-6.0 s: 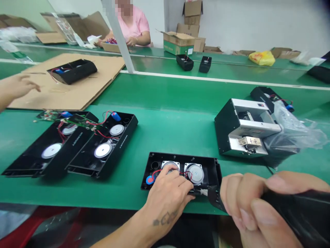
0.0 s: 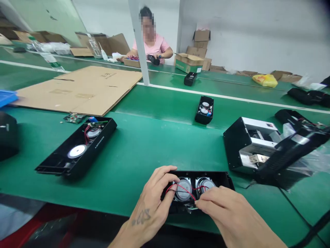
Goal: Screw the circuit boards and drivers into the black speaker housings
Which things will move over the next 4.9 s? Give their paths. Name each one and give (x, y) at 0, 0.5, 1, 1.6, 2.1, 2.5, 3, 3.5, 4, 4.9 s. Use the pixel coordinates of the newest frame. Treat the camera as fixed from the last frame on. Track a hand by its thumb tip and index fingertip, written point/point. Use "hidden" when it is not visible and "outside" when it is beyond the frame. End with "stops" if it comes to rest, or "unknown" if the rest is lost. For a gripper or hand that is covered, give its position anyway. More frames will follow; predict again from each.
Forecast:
black electric screwdriver: (291, 153) (291, 153) (291, 153) (291, 153) (291, 153) (291, 153) (291, 153) (311, 169) outside outside
black speaker housing with drivers: (195, 191) (197, 191) (197, 192) (194, 178) (192, 178) (193, 176) (198, 180) (195, 189) (199, 180) (199, 182)
left hand: (171, 185)/(179, 185) (173, 215)/(183, 199) (181, 205)/(181, 205) (184, 197)/(179, 191) (186, 196)/(178, 187) (186, 195)/(179, 187) (183, 206)/(181, 198) (187, 210)/(180, 206) (193, 202)/(186, 196) (192, 201)/(185, 197)
right hand: (209, 203)/(194, 208) (202, 206)/(185, 206) (199, 215)/(186, 210) (196, 190)/(189, 188) (193, 191)/(187, 184) (190, 190)/(189, 185) (215, 183)/(210, 170) (270, 161)/(279, 155) (289, 135)/(303, 139) (313, 134)/(326, 135)

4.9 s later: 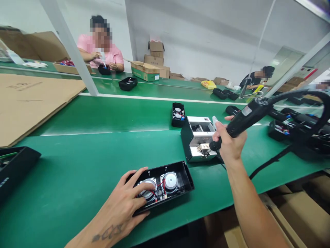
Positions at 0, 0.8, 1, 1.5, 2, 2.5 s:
black electric screwdriver: (240, 123) (249, 158) (234, 176) (224, 171) (230, 141) (233, 123)
right hand: (217, 123)/(225, 122) (219, 160)/(225, 149) (211, 175)/(220, 161) (189, 174)/(196, 165) unknown

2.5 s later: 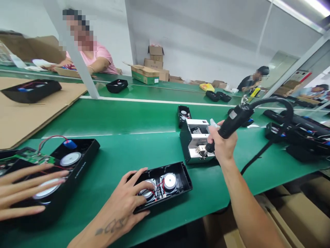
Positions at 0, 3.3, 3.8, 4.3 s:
black electric screwdriver: (229, 125) (212, 143) stops
black speaker housing with drivers: (160, 186) (148, 112) (147, 116) (147, 116)
black speaker housing with drivers: (57, 176) (57, 176) (56, 184) (90, 181)
green circuit board with red wires: (34, 158) (34, 158) (34, 158) (72, 160)
left hand: (154, 210)/(145, 208) (157, 126)/(158, 124) (17, 194)/(26, 173) (59, 199)/(60, 172)

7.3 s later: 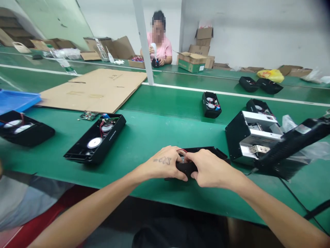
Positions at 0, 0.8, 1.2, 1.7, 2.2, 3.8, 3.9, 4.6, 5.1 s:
black electric screwdriver: (293, 143) (293, 143) (293, 143) (297, 152) outside hidden (250, 169) (317, 156) (327, 174)
black speaker housing with drivers: (195, 165) (195, 163) (199, 168) (195, 169) (200, 169) (195, 168) (196, 166) (199, 170) (199, 171)
left hand: (187, 182)/(177, 177) (188, 181)/(180, 175) (184, 186)/(186, 179) (188, 185)/(180, 181) (194, 184)/(188, 179) (197, 183)/(201, 173) (195, 182)/(203, 174) (210, 187)/(207, 180) (210, 185)/(206, 184)
right hand: (196, 175)/(189, 171) (193, 176)/(188, 173) (196, 177)/(187, 170) (268, 147)/(275, 149) (300, 124)/(316, 127) unknown

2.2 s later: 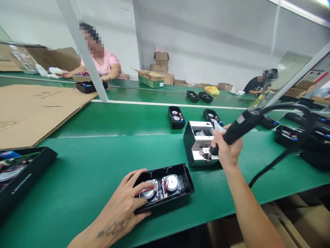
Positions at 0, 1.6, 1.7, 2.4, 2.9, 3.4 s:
black electric screwdriver: (236, 130) hidden (177, 180) (226, 152) (222, 166) hidden
black speaker housing with drivers: (161, 188) (155, 189) (155, 187) (159, 190) stops
left hand: (154, 209)/(146, 207) (156, 207)/(160, 193) (154, 207)/(161, 194) (172, 206)/(167, 198) (171, 203)/(166, 204) (171, 203)/(165, 205)

